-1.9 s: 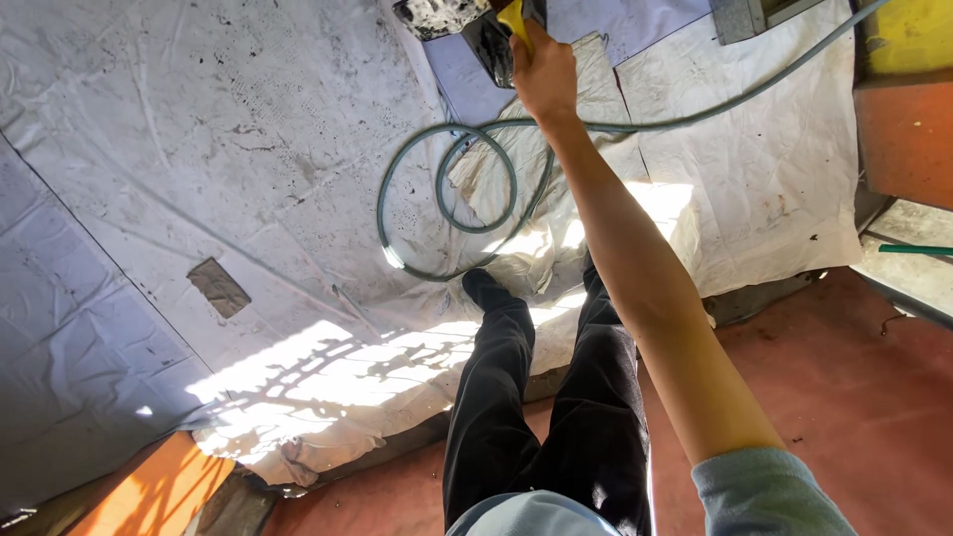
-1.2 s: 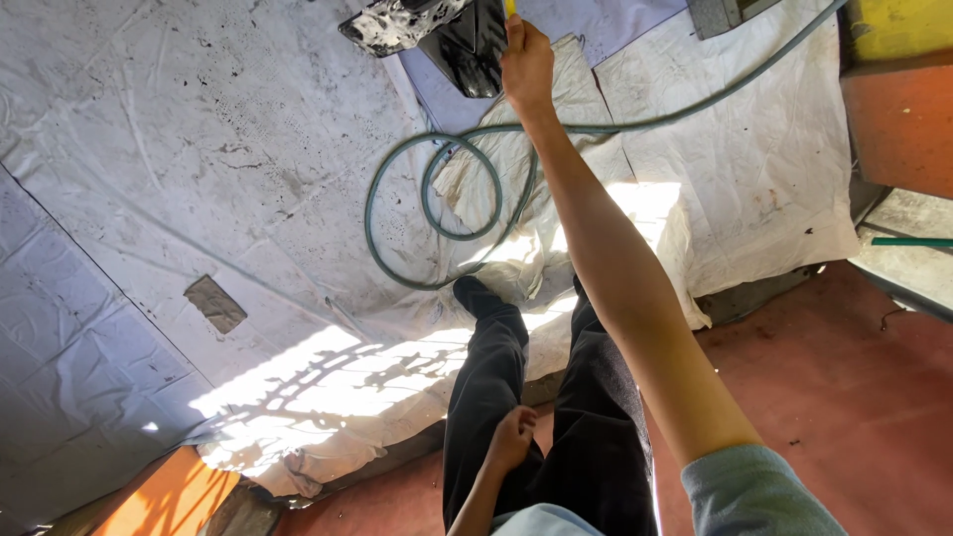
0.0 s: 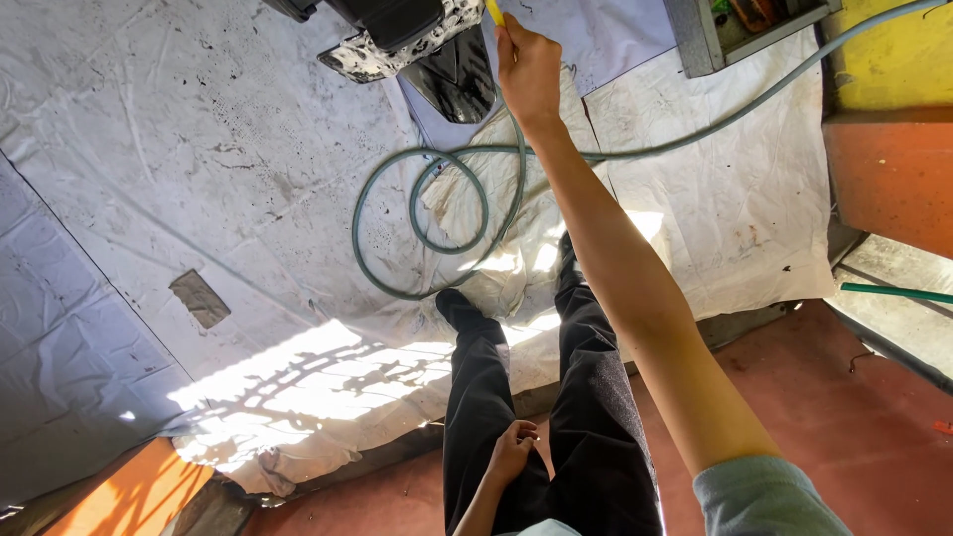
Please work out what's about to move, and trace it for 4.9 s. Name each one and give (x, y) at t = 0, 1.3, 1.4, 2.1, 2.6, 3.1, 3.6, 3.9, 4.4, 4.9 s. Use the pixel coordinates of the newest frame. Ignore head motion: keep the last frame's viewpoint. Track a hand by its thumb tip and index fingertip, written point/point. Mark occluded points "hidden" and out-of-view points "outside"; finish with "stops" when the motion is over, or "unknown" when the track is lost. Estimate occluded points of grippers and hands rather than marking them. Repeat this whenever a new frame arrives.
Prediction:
yellow-handled paintbrush: (493, 9) (481, 29) (462, 33) (396, 71) (389, 76) (385, 65) (393, 66) stops
left hand: (531, 439)/(536, 427) (506, 440)/(458, 439) (505, 438)/(459, 438) (511, 438)/(473, 444) (508, 444)/(475, 452) (477, 421)/(476, 414) (478, 414)/(473, 406) (479, 415)/(474, 409) (483, 413)/(471, 408) (500, 420)/(469, 422)
right hand: (500, 30)/(502, 11) (489, 49)/(482, 37) (471, 59)/(472, 40) (407, 96)/(407, 78) (398, 94)/(399, 79) (399, 90)/(395, 69) (403, 84)/(411, 97) (405, 80)/(413, 95) (405, 75)/(400, 70) (406, 81)/(410, 88)

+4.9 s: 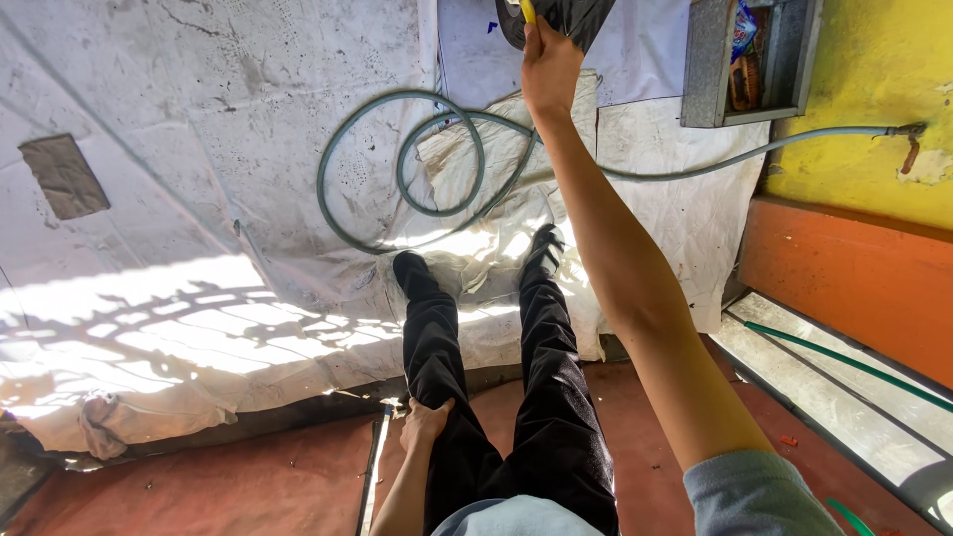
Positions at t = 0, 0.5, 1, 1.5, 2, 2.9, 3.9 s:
yellow-handled paintbrush: (527, 7) (521, 9) (521, 11) (544, 10) (556, 15) (626, 15) outside
right hand: (529, 24)/(523, 33) (524, 31)/(526, 19) (521, 32)/(529, 14) (542, 30)/(549, 8) (555, 29)/(557, 9) (631, 18)/(616, 7) (633, 16)/(618, 30)

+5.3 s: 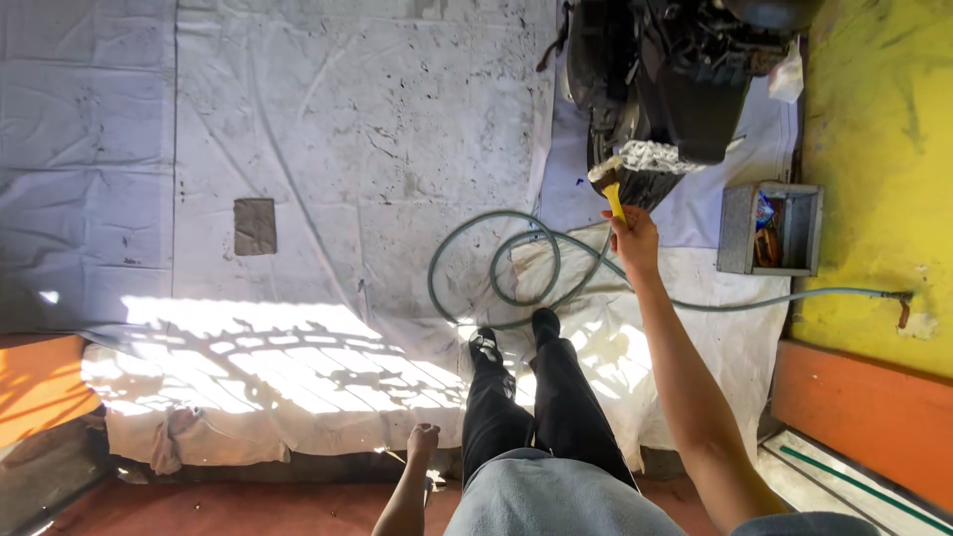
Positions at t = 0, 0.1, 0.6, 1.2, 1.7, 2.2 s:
yellow-handled paintbrush: (612, 195) (597, 189) (561, 142) outside outside outside
left hand: (439, 422)/(432, 426) (431, 417)/(432, 419) (439, 315)/(437, 314) (434, 214)/(437, 220) (340, 66)/(336, 72) (376, 111)/(376, 114)
right hand: (614, 219)/(617, 210) (597, 215)/(596, 203) (574, 169)/(563, 157) outside outside outside

